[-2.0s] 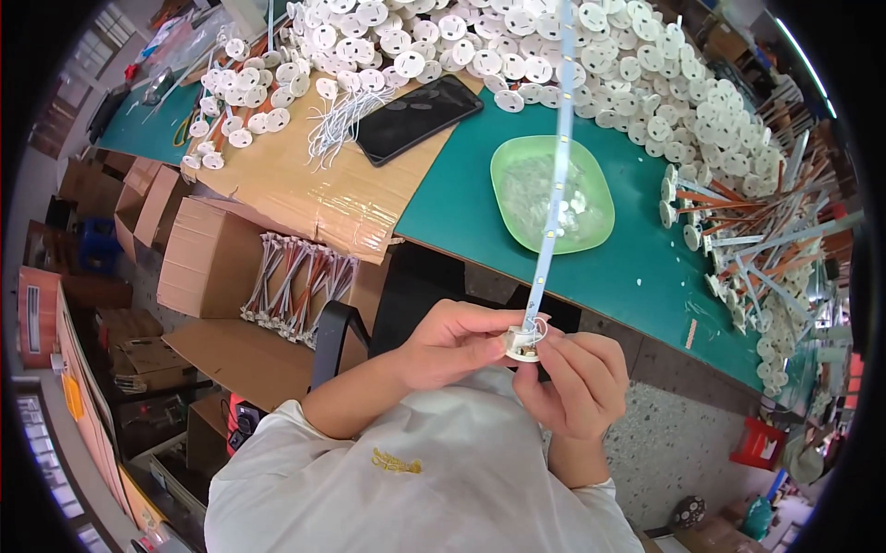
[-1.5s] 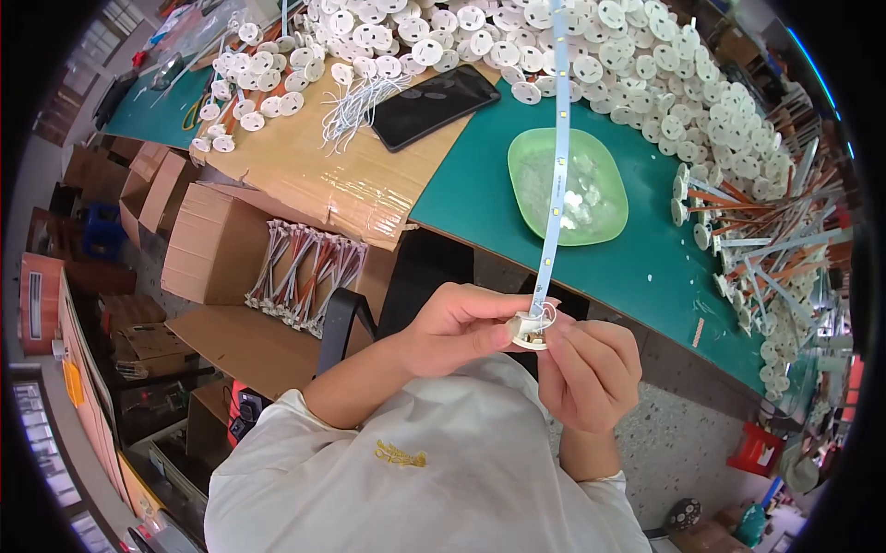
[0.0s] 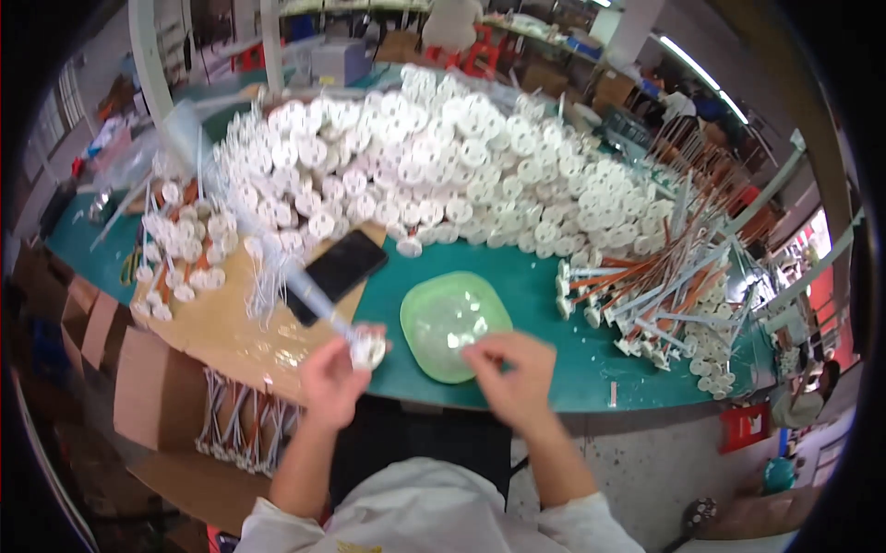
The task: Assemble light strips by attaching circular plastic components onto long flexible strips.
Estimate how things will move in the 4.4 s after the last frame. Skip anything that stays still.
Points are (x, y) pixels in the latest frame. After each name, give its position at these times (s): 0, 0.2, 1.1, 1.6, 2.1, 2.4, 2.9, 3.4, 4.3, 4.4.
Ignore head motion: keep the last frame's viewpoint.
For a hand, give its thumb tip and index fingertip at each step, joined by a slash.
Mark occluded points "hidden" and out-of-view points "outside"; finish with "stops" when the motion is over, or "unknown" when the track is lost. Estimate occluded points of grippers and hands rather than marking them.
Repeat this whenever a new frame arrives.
LED strip with round white base: (284, 265) (291, 315) (329, 373) (358, 414) (355, 395) (349, 390) (334, 405) (333, 368) hidden hidden
left hand: (373, 372)/(367, 332) (392, 446)/(400, 394) (439, 460)/(441, 391) (435, 458)/(438, 406) (431, 440)/(431, 390) (431, 436)/(432, 391) (444, 457)/(446, 410) (433, 465)/(446, 413) (186, 190)/(187, 166) (189, 193)/(190, 167)
right hand: (468, 356)/(474, 355) (426, 426)/(432, 421) (493, 451)/(499, 456) (475, 445)/(483, 445) (466, 431)/(471, 429) (463, 431)/(467, 430) (464, 439)/(471, 440) (446, 452)/(456, 452) (557, 413)/(569, 410) (572, 412)/(584, 410)

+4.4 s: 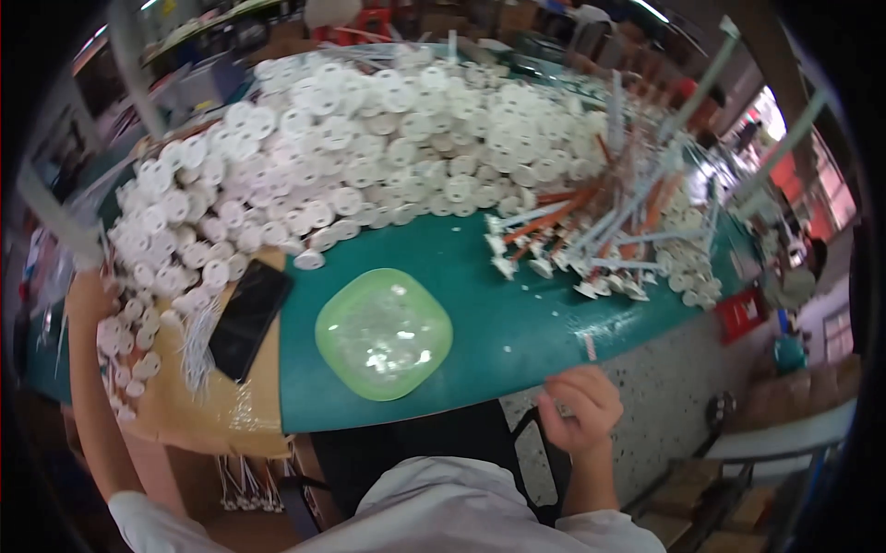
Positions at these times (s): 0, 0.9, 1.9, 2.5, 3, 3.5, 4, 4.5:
LED strip with round white base: hidden (683, 242) (413, 339) (420, 348) (400, 359) (358, 364) (209, 351) (208, 340)
left hand: (105, 286)/(97, 259) (261, 365)/(260, 357) (433, 492)/(450, 457) (438, 480)/(467, 451) (434, 490)/(454, 453) (405, 505)/(401, 457) (306, 418)/(271, 361) (315, 413)/(279, 363)
right hand: (539, 392)/(551, 390) (666, 276)/(666, 266) (459, 494)/(464, 496) (472, 478)/(474, 483) (470, 478)/(466, 482) (447, 470)/(445, 473) (431, 348)/(417, 339) (417, 367)/(402, 354)

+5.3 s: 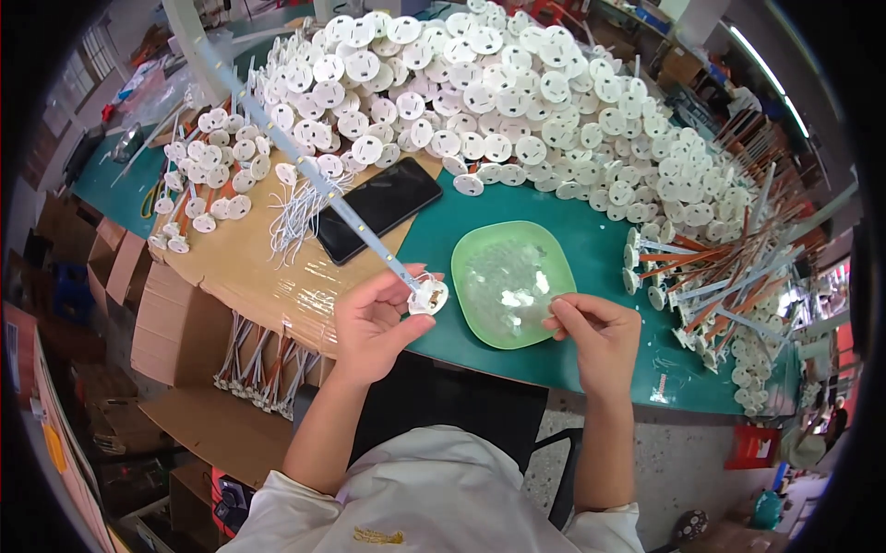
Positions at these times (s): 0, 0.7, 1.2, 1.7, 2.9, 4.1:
LED strip with round white base: (325, 189) (399, 291) (319, 318) (356, 307) (382, 354) (382, 367)
left hand: (429, 323)/(417, 267) (516, 498)/(534, 425) (506, 468)/(503, 408) (482, 463)/(489, 400) (483, 474)/(509, 383) (471, 442)/(487, 386)
right hand: (556, 307)/(553, 305) (485, 441)/(485, 425) (510, 450)/(516, 446) (473, 461)/(478, 455) (523, 457)/(523, 462) (503, 431)/(503, 426)

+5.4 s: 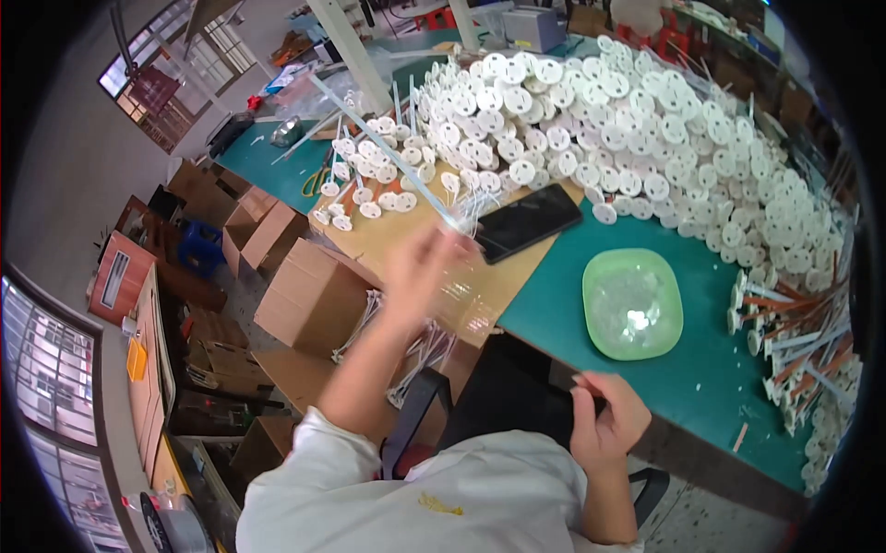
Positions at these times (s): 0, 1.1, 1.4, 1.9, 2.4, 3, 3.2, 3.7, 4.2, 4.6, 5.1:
LED strip with round white base: hidden hidden hidden (816, 389) hidden (658, 339) (647, 341) (653, 354) (647, 344) (616, 333) (520, 310)
left hand: (461, 243)/(470, 236) (566, 272)/(567, 277) (559, 280)/(561, 287) (566, 284)/(563, 292) (554, 310)/(554, 318) (609, 484)/(636, 465) (600, 463)/(624, 451) (594, 462)/(622, 453) (586, 460)/(613, 457) (563, 439)/(581, 431) (534, 425)/(545, 386)
right hand: (588, 391)/(591, 379) (750, 449)/(751, 449) (789, 414)/(792, 415) (791, 417)/(800, 410) unknown

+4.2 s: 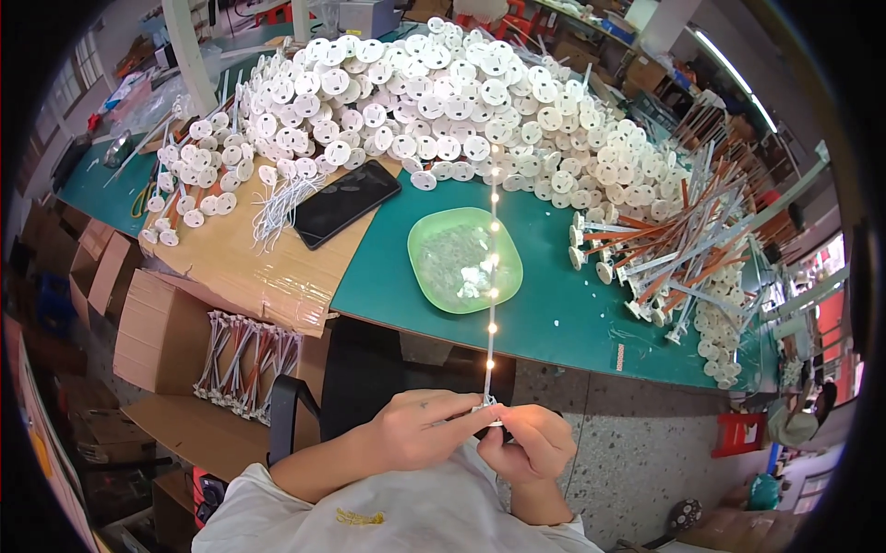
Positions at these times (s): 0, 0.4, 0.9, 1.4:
LED strip with round white base: (493, 293) (456, 288) (351, 285) (374, 272)
left hand: (468, 419)/(495, 408) (436, 407)/(451, 392) (403, 402)/(400, 360) (415, 415)/(426, 361)
right hand: (497, 423)/(504, 412) (480, 414)/(480, 402) (465, 423)/(462, 414) (475, 407)/(472, 394)

